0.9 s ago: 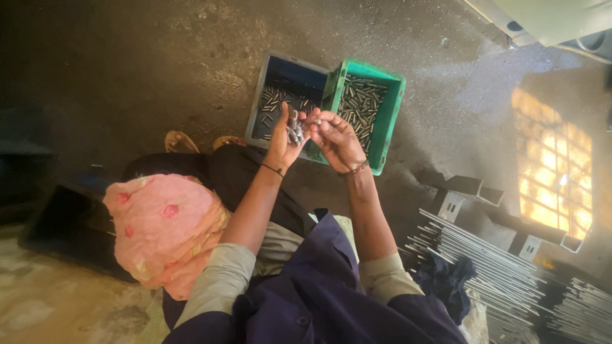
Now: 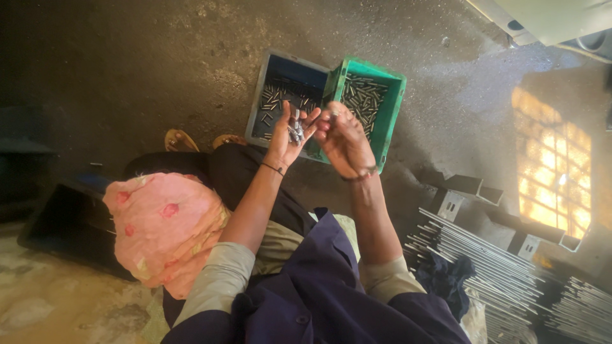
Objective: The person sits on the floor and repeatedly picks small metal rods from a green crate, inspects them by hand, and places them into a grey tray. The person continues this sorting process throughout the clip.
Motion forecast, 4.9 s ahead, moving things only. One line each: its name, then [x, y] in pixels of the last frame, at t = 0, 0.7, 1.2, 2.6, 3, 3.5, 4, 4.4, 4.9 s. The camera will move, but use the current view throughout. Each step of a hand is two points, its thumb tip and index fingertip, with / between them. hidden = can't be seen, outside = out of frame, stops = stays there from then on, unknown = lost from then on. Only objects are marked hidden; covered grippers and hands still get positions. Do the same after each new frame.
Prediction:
small metal rod: [334, 115] [310, 123] [300, 126] [316, 118] [312, 119] [307, 119] [306, 123] [311, 122] [326, 136]
left hand: [282, 105]/[297, 114] [284, 103]/[303, 112] [286, 104]/[314, 109] [290, 106]/[316, 116] [291, 107]/[311, 114] [292, 109]/[313, 118] [292, 106]/[319, 110] [290, 105]/[318, 111] [286, 106]/[314, 112]
right hand: [341, 117]/[330, 108] [317, 119]/[311, 119] [304, 126]/[304, 128] [317, 123]/[311, 123] [313, 125]/[311, 119] [310, 125]/[308, 119] [308, 128]/[310, 125] [315, 124]/[311, 120] [327, 118]/[316, 127]

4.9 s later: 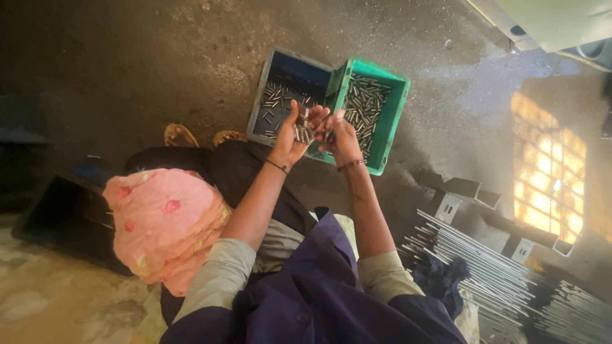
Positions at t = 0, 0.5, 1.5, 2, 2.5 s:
bunch of small metal rods: [303, 131] [300, 131] [290, 121] [298, 124] [300, 125]
small metal rod: [330, 136] [318, 124] [305, 117] stops
left hand: [291, 104]/[319, 111] [290, 102]/[317, 110] [274, 97]/[301, 101] [285, 100]/[310, 107] [288, 100]/[311, 107]
right hand: [332, 117]/[321, 126] [316, 126]/[317, 120] [311, 123]/[312, 113] [302, 140]/[304, 127] [314, 120]/[312, 113]

